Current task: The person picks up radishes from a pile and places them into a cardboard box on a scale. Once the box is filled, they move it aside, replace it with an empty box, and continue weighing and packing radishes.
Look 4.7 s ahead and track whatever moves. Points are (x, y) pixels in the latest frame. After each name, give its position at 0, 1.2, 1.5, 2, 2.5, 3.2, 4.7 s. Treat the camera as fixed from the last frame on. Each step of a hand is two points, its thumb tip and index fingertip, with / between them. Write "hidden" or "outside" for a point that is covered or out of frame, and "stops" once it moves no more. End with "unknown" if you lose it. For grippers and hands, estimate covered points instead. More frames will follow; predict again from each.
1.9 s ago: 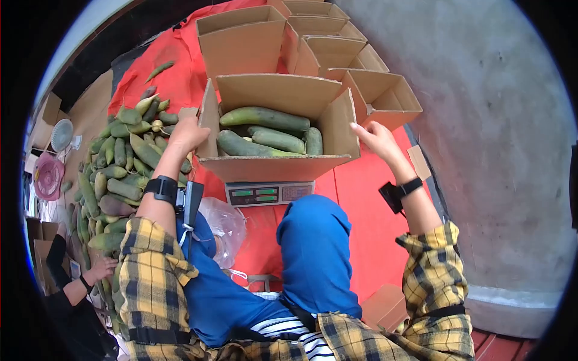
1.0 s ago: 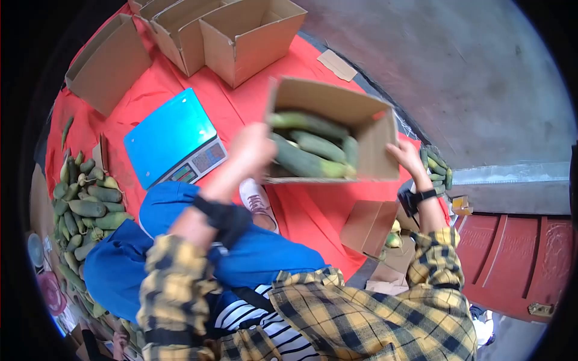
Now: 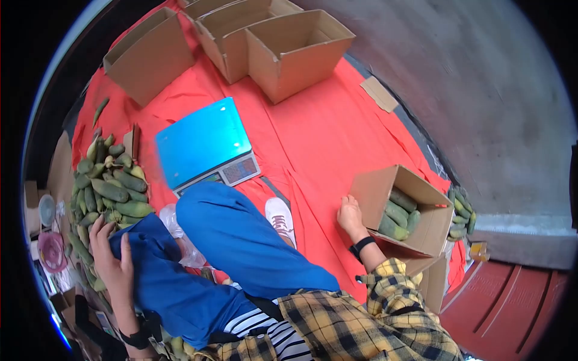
open cardboard box: (296, 52) (285, 72) (309, 117) (208, 109) (138, 149) (138, 170) (179, 122)
left hand: (119, 237)/(108, 225) (102, 263)/(93, 251) (104, 273)/(93, 264) (105, 278)/(93, 271) (115, 304)/(108, 301) (214, 328)/(214, 331) (132, 296)/(115, 292)
right hand: (339, 206)/(343, 199) (291, 81)/(295, 78) (332, 132)/(334, 127) (265, 133)/(263, 125) (162, 158)/(163, 148) (184, 139)/(177, 126) (184, 153)/(181, 145)

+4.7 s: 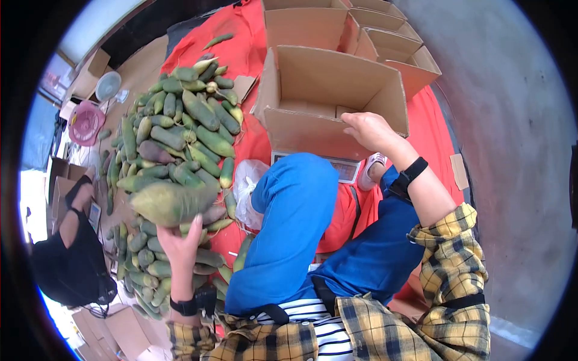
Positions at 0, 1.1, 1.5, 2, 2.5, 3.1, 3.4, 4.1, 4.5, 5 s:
curved green radish: (242, 253) (242, 253) (242, 253) (246, 250) (192, 186) hidden hidden hidden hidden hidden
slender green radish: hidden hidden hidden hidden hidden hidden hidden (222, 309) (220, 281) (330, 68)
left hand: (198, 219)/(174, 202) (214, 258)/(210, 253) (234, 279)/(227, 272) (246, 267)/(235, 257) (198, 217)/(181, 197) (308, 108)/(313, 88) (207, 232)/(203, 226) (236, 290)/(229, 299) (214, 285)/(221, 289) (255, 117)/(243, 93)

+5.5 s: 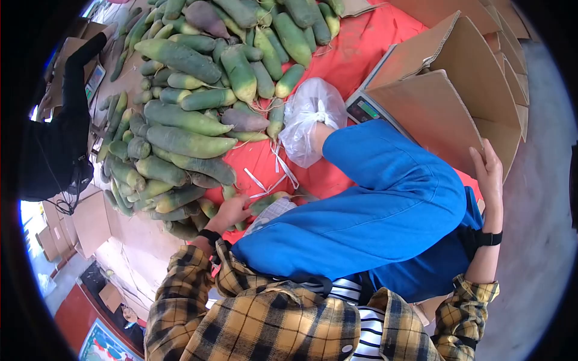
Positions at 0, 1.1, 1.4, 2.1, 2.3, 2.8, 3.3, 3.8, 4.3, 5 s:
green radish with pale tip: (266, 203) (295, 81) (471, 74) (460, 86) (457, 89) (451, 95) (451, 95) hidden hidden hidden
light green radish: (229, 192) hidden hidden (234, 205) (236, 205) (242, 161) (459, 81) hidden hidden (446, 86)
green and white radish with long root: (208, 208) (208, 208) (208, 208) (208, 208) (208, 208) (208, 208) (208, 208) (208, 208) (215, 211) (277, 123)
left hand: (253, 209)/(249, 201) (281, 117)/(270, 83) (487, 75)/(469, 40) (237, 201)/(222, 196) (241, 197)/(225, 194) (255, 177)/(245, 153) (429, 70)/(412, 46) (223, 225)/(213, 225) (225, 207)/(224, 213) (274, 175)/(270, 123)
right hand: (474, 149)/(477, 143) (476, 151)/(479, 142) (474, 152)/(477, 142) (474, 146)/(478, 138) (475, 145)/(480, 137) (476, 148)/(479, 142) (475, 150)/(480, 143) (475, 146)/(483, 136) (477, 143)/(487, 133) (478, 149)/(483, 140)

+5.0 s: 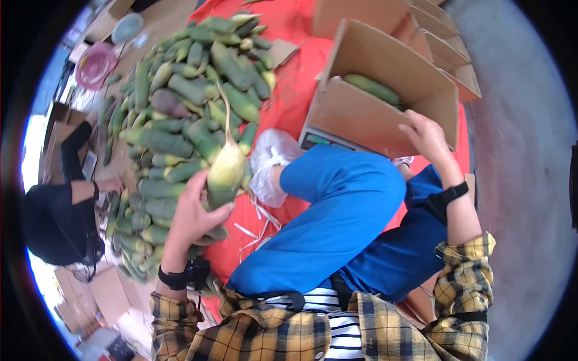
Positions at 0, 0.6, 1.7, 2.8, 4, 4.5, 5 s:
green and white radish with long root: (226, 173) (390, 101) hidden hidden hidden hidden hidden
long green radish: hidden hidden hidden (163, 191) (379, 98) stops
left hand: (231, 208)/(219, 174) (345, 121)/(352, 92) (213, 252)/(201, 239) (171, 204)/(152, 190) (258, 186)/(256, 167) (211, 258)/(202, 249) (194, 229)/(193, 217)
right hand: (404, 127)/(407, 117) (405, 128)/(411, 123) (417, 128)/(418, 117) (414, 131)/(417, 124) (407, 134)/(410, 128) (404, 125)/(410, 119) (405, 124)/(411, 117)

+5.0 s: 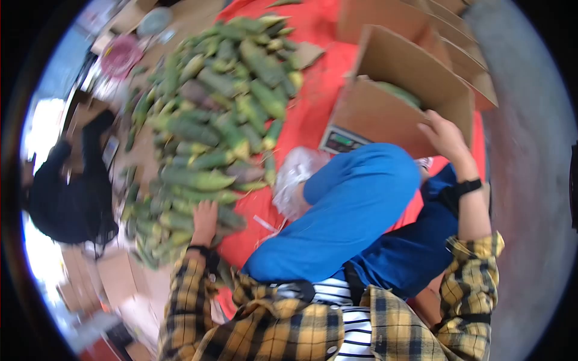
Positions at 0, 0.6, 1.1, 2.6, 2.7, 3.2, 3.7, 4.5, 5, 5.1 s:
curved dark green radish: (221, 216) (245, 156) (421, 83) (407, 90) stops
stout green radish with thin root: (178, 221) (178, 221) (178, 221) (178, 221) (178, 221) (178, 221) (188, 220) (439, 71) (417, 90) (417, 90)
left hand: (214, 216)/(214, 205) (237, 181)/(222, 150) (426, 83)/(435, 63) (244, 239)/(239, 233) (243, 243)/(237, 237) (204, 234)/(198, 237) (189, 219)/(193, 214) (401, 74)/(412, 48) (377, 164)/(389, 136) (374, 170)/(386, 140)

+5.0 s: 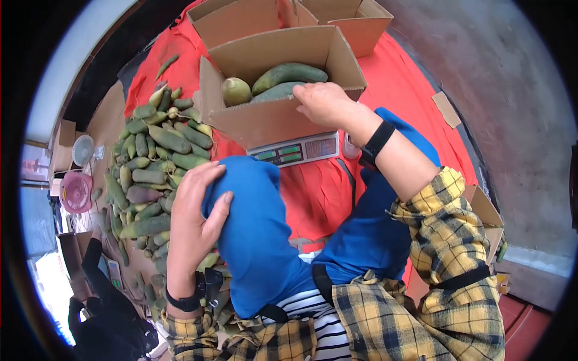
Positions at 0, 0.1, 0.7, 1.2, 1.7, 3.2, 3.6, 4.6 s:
left hand: (230, 197)/(221, 167) (229, 204)/(218, 174) (200, 198)/(183, 174) (214, 189)/(197, 167) (218, 187)/(202, 164) (199, 191)/(185, 173) (204, 190)/(191, 170) (267, 155)/(274, 121)
right hand: (301, 109)/(303, 97) (301, 108)/(302, 94) (372, 123)/(369, 93) (404, 154)/(410, 130) (411, 156)/(417, 134) (431, 190)/(431, 175) (415, 199)/(416, 189) (436, 205)/(435, 203)

